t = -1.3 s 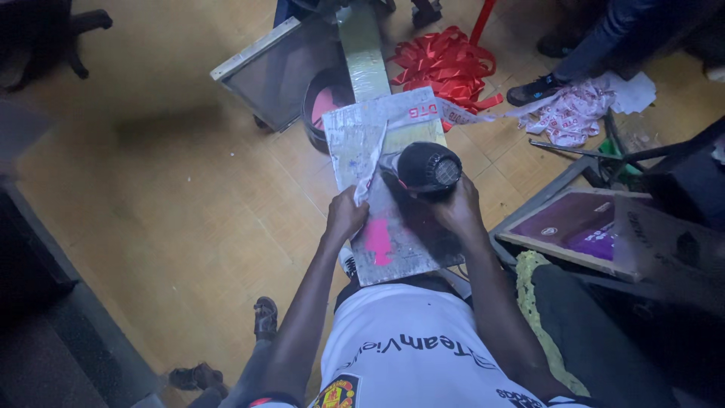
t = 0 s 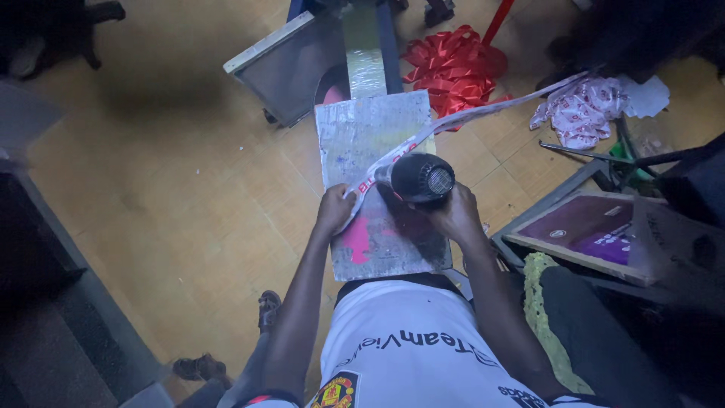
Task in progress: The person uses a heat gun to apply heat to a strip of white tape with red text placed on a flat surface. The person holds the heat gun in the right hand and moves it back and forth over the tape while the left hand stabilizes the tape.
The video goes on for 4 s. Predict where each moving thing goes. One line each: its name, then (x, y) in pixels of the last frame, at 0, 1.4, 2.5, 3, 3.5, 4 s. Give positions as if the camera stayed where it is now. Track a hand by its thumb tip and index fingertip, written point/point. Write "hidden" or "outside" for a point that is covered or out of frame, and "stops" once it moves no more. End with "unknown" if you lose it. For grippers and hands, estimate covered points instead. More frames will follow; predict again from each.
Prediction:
white tape strip with red text: (399, 152) (369, 216) (349, 215) (350, 207) (341, 206) (324, 206)
left hand: (354, 192)/(355, 198) (335, 205)/(336, 205) (332, 204)/(334, 193) (325, 199)/(331, 195) (311, 196)/(317, 192) (306, 195)/(311, 191)
right hand: (413, 205)/(432, 193) (403, 231)/(421, 215) (380, 254)/(396, 232) (389, 258)/(397, 237) (371, 258)/(380, 243) (354, 250)/(360, 241)

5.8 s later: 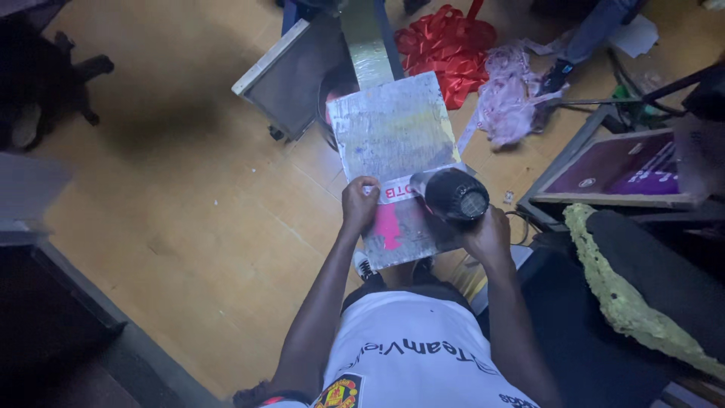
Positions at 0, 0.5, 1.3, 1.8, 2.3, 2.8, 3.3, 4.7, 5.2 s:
white tape strip with red text: (400, 189) (397, 188) (402, 180) (403, 182) (401, 183) (393, 186) (370, 190) (302, 198) (306, 191)
left hand: (375, 188)/(378, 185) (374, 186)/(376, 187) (385, 187)/(378, 183) (373, 187)/(372, 185) (370, 181)/(370, 187) (354, 183)/(356, 186) (335, 183)/(338, 186) (280, 189)/(285, 190) (276, 187)/(282, 186)
right hand: (464, 223)/(469, 222) (455, 222)/(464, 217) (446, 223)/(454, 214) (455, 223)/(463, 218) (447, 219)/(463, 207) (450, 219)/(467, 216) (417, 220)/(432, 215) (338, 223)/(345, 217) (313, 242)/(326, 237)

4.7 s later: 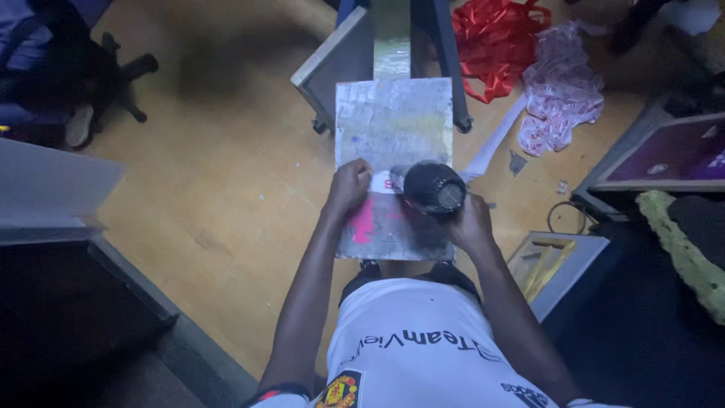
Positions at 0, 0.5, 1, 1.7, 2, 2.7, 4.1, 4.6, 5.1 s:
white tape strip with red text: (387, 182) (395, 175) (414, 176) (421, 174) (416, 165) (387, 174) (392, 165) stops
left hand: (367, 173)/(370, 174) (364, 170)/(368, 170) (379, 169)/(381, 169) (376, 172)/(378, 172) (371, 172)/(373, 173) (351, 181)/(351, 179) (377, 176)/(370, 157) (367, 173)/(364, 168) (375, 182)/(372, 174)
right hand: (442, 208)/(447, 201) (415, 227)/(426, 222) (442, 230)/(448, 224) (439, 230)/(457, 218) (451, 220)/(467, 218) (432, 195)/(451, 196) stops

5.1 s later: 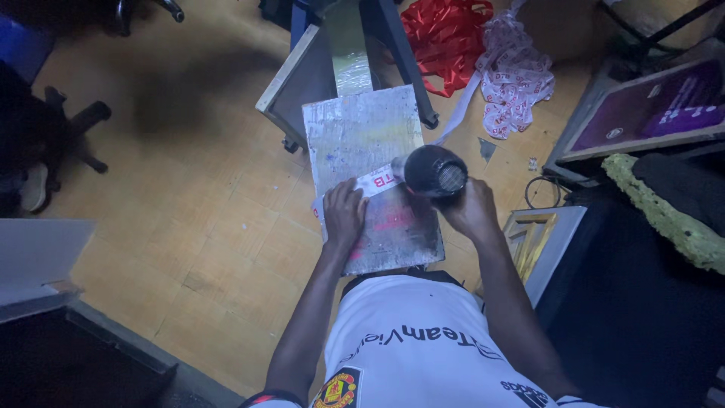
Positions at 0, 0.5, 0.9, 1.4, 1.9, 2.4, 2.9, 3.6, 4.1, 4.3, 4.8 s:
left hand: (367, 198)/(362, 191) (349, 197)/(338, 184) (360, 199)/(325, 174) (351, 197)/(323, 185) (354, 186)/(353, 181) (373, 184)/(361, 181) (336, 196)/(333, 193) (334, 192)/(335, 194) (344, 187)/(342, 191) stops
right hand: (432, 200)/(448, 195) (434, 204)/(438, 201) (435, 205)/(447, 202) (426, 209)/(433, 206) (419, 203)/(437, 203) (433, 206)/(446, 200) (422, 208)/(435, 202) (410, 220)/(424, 212) (416, 219)/(431, 209) (407, 222)/(420, 214) (396, 227)/(415, 203)

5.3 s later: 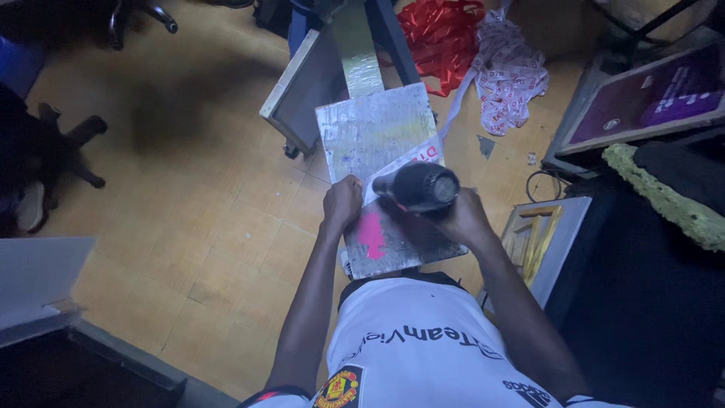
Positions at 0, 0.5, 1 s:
right hand: (421, 212)/(432, 195) (439, 218)/(446, 205) (438, 216)/(447, 208)

